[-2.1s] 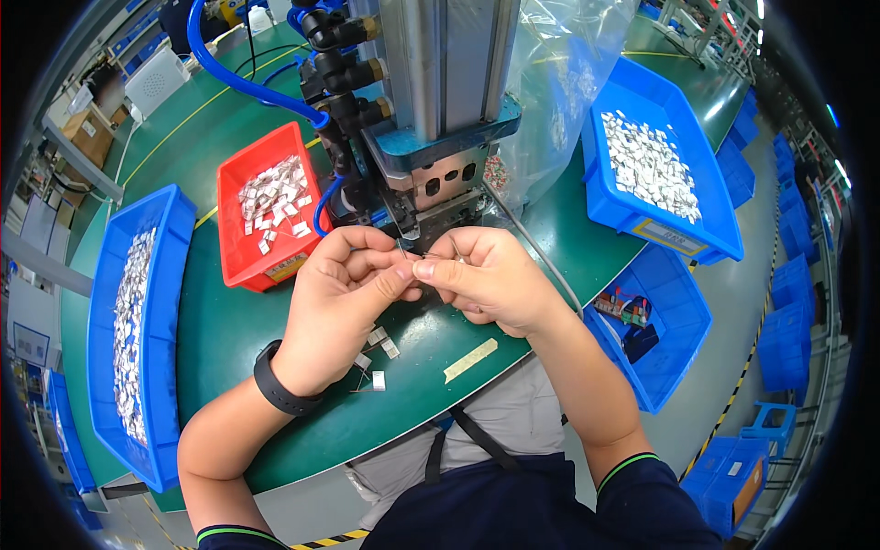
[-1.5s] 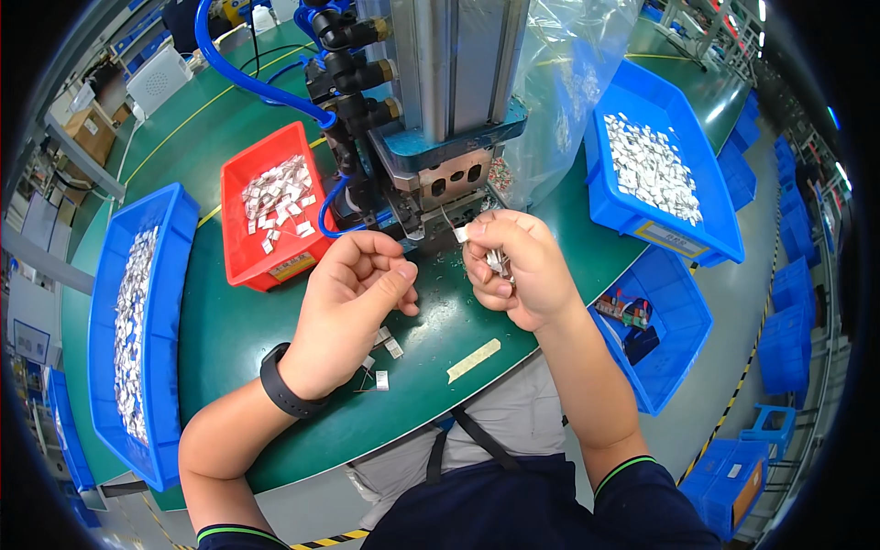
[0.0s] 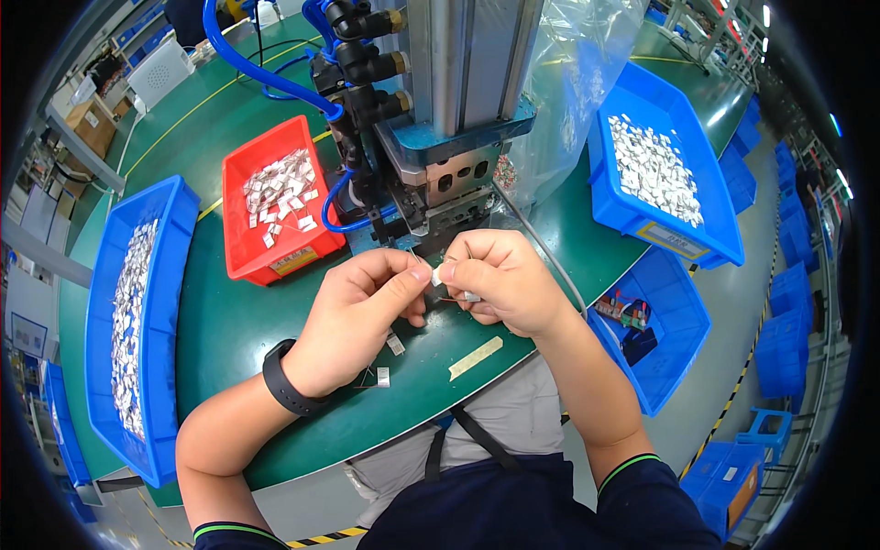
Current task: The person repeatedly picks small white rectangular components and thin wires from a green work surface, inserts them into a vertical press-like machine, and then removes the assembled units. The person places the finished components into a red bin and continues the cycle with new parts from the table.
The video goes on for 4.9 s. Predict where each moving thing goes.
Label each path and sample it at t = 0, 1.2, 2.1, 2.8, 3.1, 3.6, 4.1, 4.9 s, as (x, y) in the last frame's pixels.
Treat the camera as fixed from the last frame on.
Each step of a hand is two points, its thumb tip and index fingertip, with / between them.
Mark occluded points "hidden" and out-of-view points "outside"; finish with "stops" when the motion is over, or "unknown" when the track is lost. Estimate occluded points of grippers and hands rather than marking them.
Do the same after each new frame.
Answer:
bunch of small white wired components: (470, 296) (498, 270) (491, 270) (524, 276) hidden hidden hidden hidden
small white component with wires: hidden hidden hidden hidden hidden (431, 199) (447, 257) (451, 239)
left hand: (418, 273)/(426, 277) (420, 343)/(417, 309) (397, 329)/(391, 315) (446, 370)/(455, 345) (440, 370)/(453, 347) (417, 213)/(427, 208) (446, 264)/(445, 257) (420, 344)/(423, 310)
right hand: (442, 266)/(454, 283) (471, 229)/(478, 251) (464, 233)/(476, 253) (497, 232)/(512, 250) (669, 132)/(676, 141) (465, 248)/(454, 227) (466, 256)/(452, 256) (465, 235)/(463, 246)

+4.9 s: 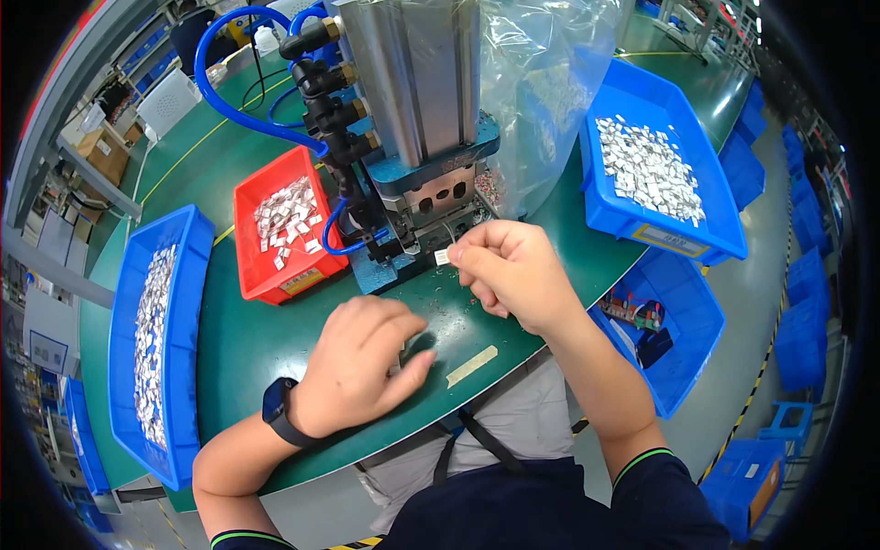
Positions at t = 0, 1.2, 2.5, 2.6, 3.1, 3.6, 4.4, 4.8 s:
small white component with wires: hidden hidden (434, 300) (441, 283) hidden hidden hidden hidden
left hand: (419, 354)/(419, 323) (381, 359)/(397, 338) (409, 290)/(391, 261) (402, 292)/(386, 266) (383, 336)/(382, 319) (395, 314)/(395, 302) (415, 300)/(407, 278) (406, 287)/(394, 265)
right hand: (455, 251)/(455, 262) (449, 246)/(450, 250) (437, 291)/(445, 301) (444, 276)/(452, 290) (460, 230)/(463, 249) (454, 232)/(456, 246) (429, 285)/(431, 290) (437, 284)/(441, 290)

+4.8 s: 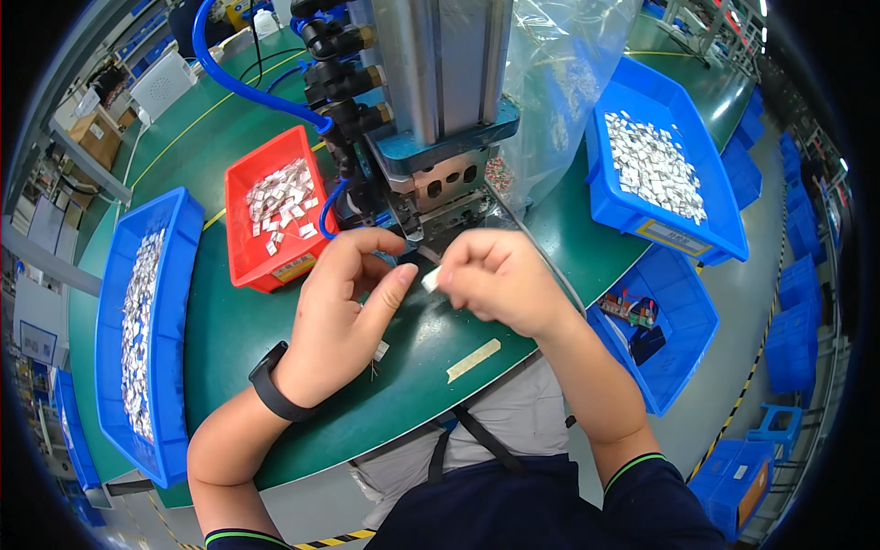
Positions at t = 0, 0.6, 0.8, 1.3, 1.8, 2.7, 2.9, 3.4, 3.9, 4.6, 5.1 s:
small white component with wires: (432, 279) (445, 228) (444, 228) (460, 248) (492, 258) hidden hidden hidden hidden hidden hidden
small white component with wires: hidden hidden hidden hidden hidden (427, 269) (427, 268) (456, 244) (450, 232) (456, 250) hidden
small white component with wires: (381, 351) (381, 351) (381, 351) (381, 351) (381, 351) hidden hidden hidden (381, 350) (407, 317) (429, 290)
left hand: (408, 275)/(395, 252) (417, 292)/(409, 268) (414, 293)/(407, 269) (360, 334)/(367, 315) (366, 308)/(376, 289) (401, 290)/(401, 296) (416, 312)/(418, 298) (398, 338)/(402, 329) (379, 356)/(374, 328) (369, 348)/(376, 331) (409, 294)/(405, 269)
right hand: (441, 273)/(445, 279) (456, 227)/(462, 236) (455, 226)/(460, 235) (470, 235)/(469, 245) (492, 237)/(496, 247) (438, 263)/(438, 282) (441, 261)/(434, 275) (468, 229)/(469, 246) (465, 216)/(465, 240) (459, 235)/(453, 241) (436, 260)/(438, 266)

